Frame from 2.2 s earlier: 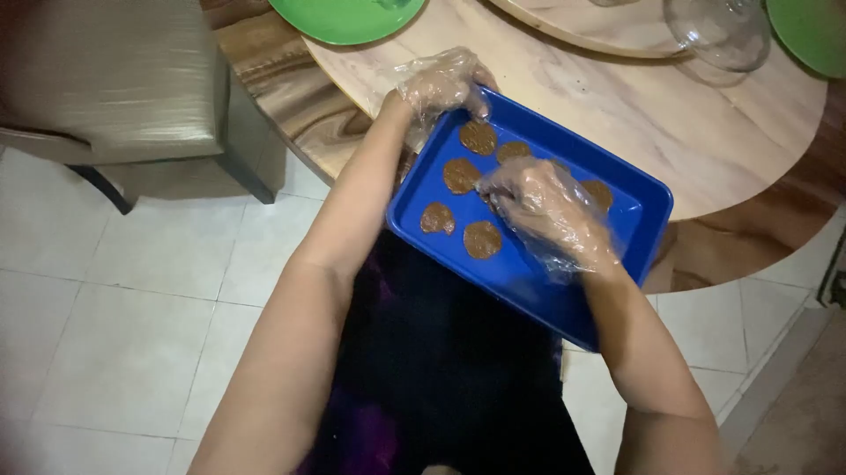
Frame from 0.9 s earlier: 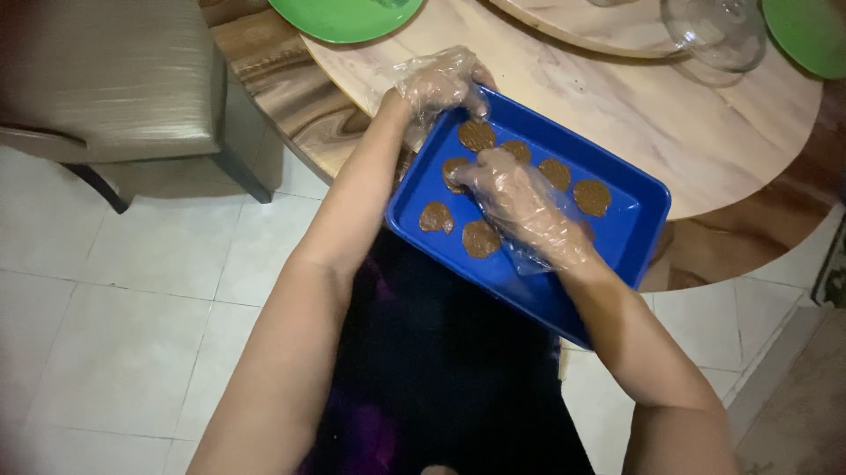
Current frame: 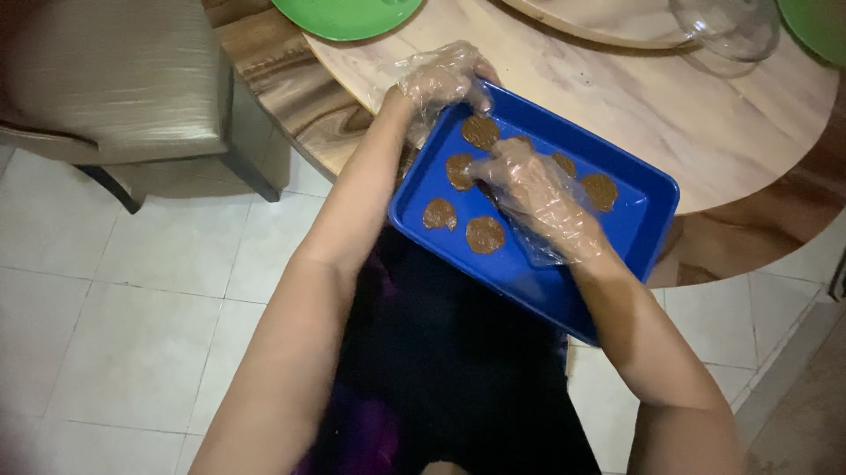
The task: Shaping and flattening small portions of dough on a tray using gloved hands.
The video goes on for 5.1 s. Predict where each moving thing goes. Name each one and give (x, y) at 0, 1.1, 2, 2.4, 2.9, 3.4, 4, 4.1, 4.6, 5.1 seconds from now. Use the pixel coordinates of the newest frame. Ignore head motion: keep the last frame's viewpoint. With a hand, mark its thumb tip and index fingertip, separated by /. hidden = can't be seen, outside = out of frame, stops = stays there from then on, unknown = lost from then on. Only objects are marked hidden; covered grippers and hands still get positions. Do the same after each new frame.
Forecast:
right hand: (480, 179)/(469, 174) (489, 183)/(460, 178) (489, 185)/(477, 176) (497, 187)/(492, 189) (491, 179)/(480, 173) (485, 187)/(464, 183) (493, 190)/(473, 185) (493, 182)/(476, 181) stops

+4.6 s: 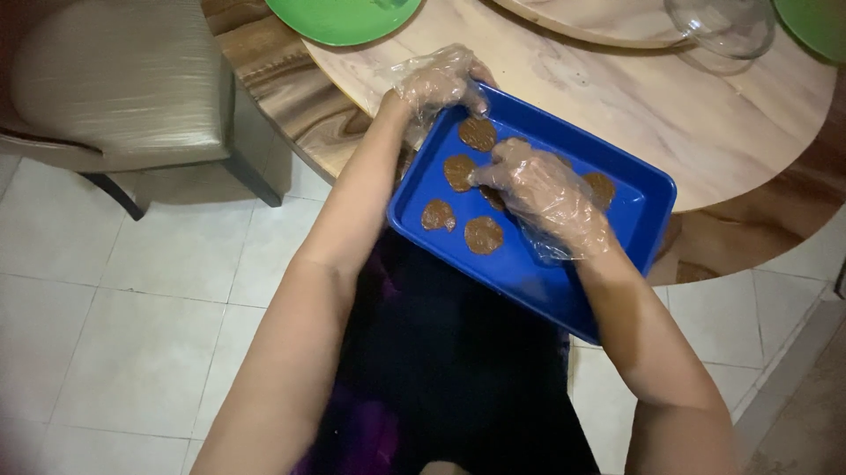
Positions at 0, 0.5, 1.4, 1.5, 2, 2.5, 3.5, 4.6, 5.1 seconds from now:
right hand: (492, 185)/(474, 183) (492, 183)/(471, 178) (495, 186)/(471, 188) (492, 189)/(474, 188) (498, 188)/(482, 189) (499, 184)/(484, 187) (481, 181)/(465, 180) (483, 154)/(459, 155) (484, 165)/(458, 164)

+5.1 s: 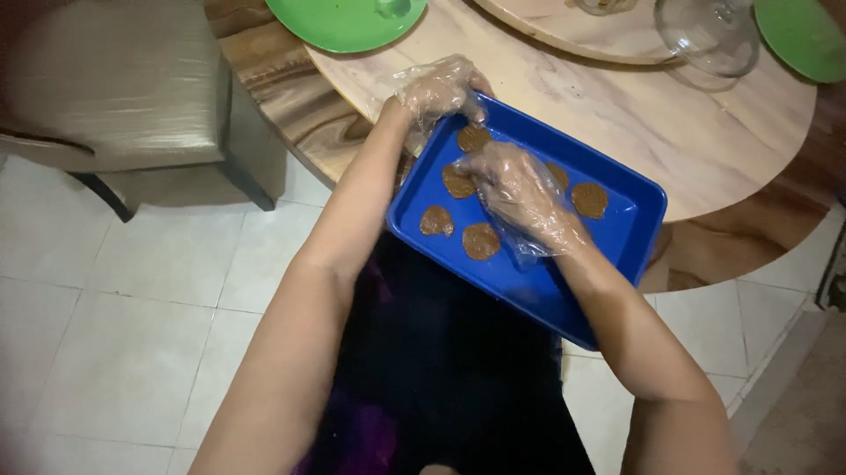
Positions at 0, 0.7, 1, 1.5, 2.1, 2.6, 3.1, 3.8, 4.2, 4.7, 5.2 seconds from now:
blue rectangular tray: (527, 219) (530, 219) (531, 218) (529, 219) (519, 216) (516, 214) (514, 215) (574, 207) (576, 202) stops
left hand: (480, 120)/(490, 114) (479, 119)/(491, 111) (480, 118)/(492, 110) (478, 117)/(492, 107) (486, 127)/(491, 108) (485, 127)/(491, 115) (485, 124)/(494, 109) (512, 126)/(524, 113) (506, 125)/(519, 116) (508, 120)/(520, 110) (509, 122)/(523, 117)
right hand: (483, 170)/(457, 169) (484, 177)/(461, 171) (484, 179)/(468, 179) (484, 171)/(462, 164) (458, 183)/(454, 176) (459, 181)/(462, 187) (454, 193)/(462, 199) (519, 206)/(519, 205) (521, 190)/(506, 181) (531, 183)/(516, 170) (522, 182)/(502, 172)

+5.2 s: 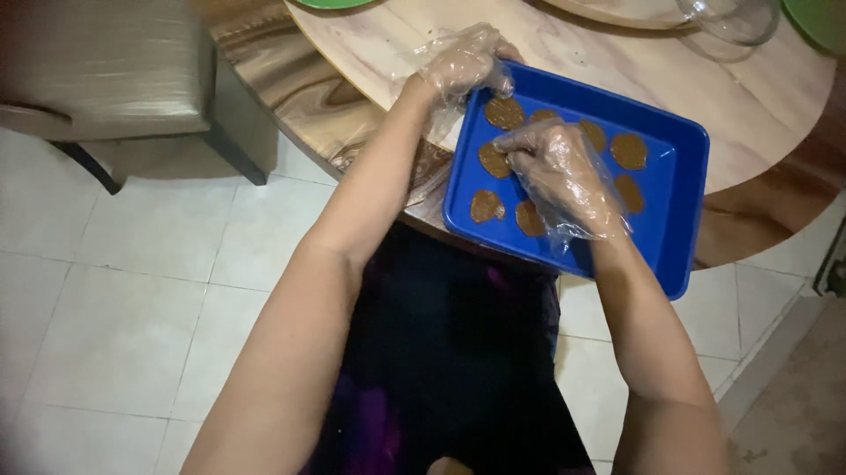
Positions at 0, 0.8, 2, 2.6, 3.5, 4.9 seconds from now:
right hand: (514, 153)/(493, 143) (519, 167)/(496, 156) (519, 152)/(498, 144) (522, 162)/(506, 153) (517, 157)/(500, 143) (520, 165)/(506, 154)

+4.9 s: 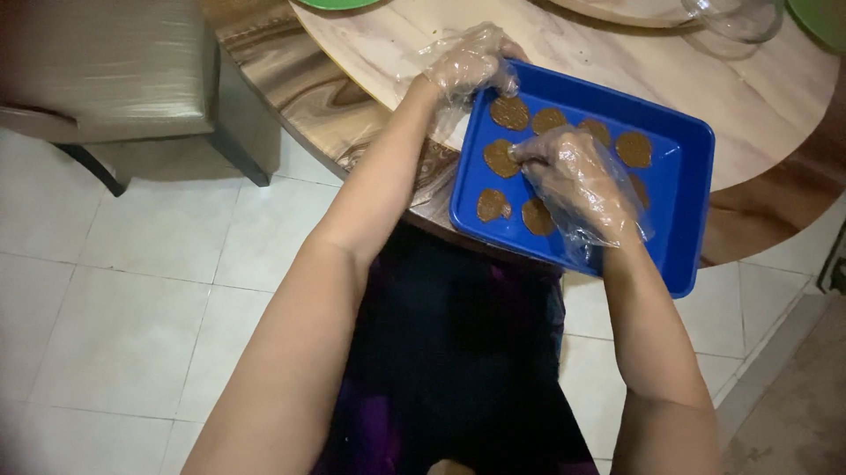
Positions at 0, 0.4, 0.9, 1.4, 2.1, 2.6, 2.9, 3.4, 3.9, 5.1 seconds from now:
right hand: (526, 163)/(512, 153) (532, 165)/(515, 156) (533, 169)/(515, 158) (542, 157)/(522, 144) (532, 163)/(516, 151) (532, 167)/(514, 155) (531, 169)/(516, 156) (539, 176)/(521, 162) (536, 162)/(521, 152) (544, 170)/(525, 170)

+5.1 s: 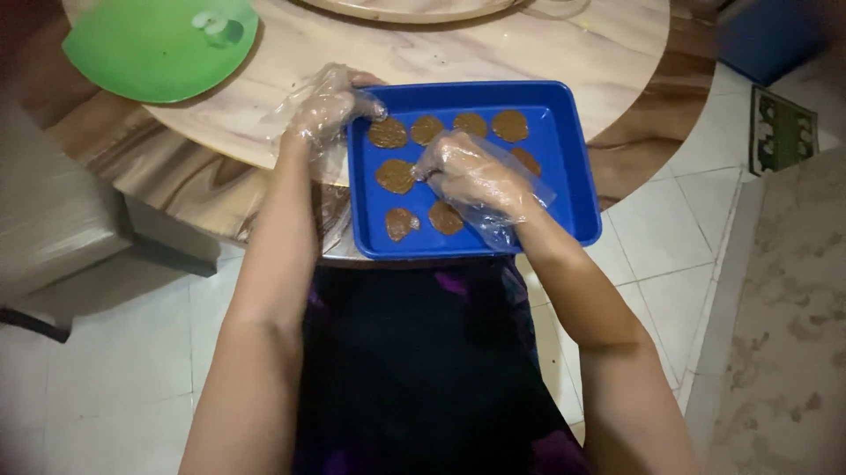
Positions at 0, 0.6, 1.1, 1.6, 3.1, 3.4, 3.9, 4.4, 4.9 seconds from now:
right hand: (434, 174)/(419, 179) (427, 162)/(410, 170) (417, 176)/(405, 169) (420, 177)/(405, 173) (434, 166)/(420, 166) (427, 163)/(422, 166) (433, 163)/(423, 162) (431, 165)/(420, 171) (445, 161)/(434, 165)

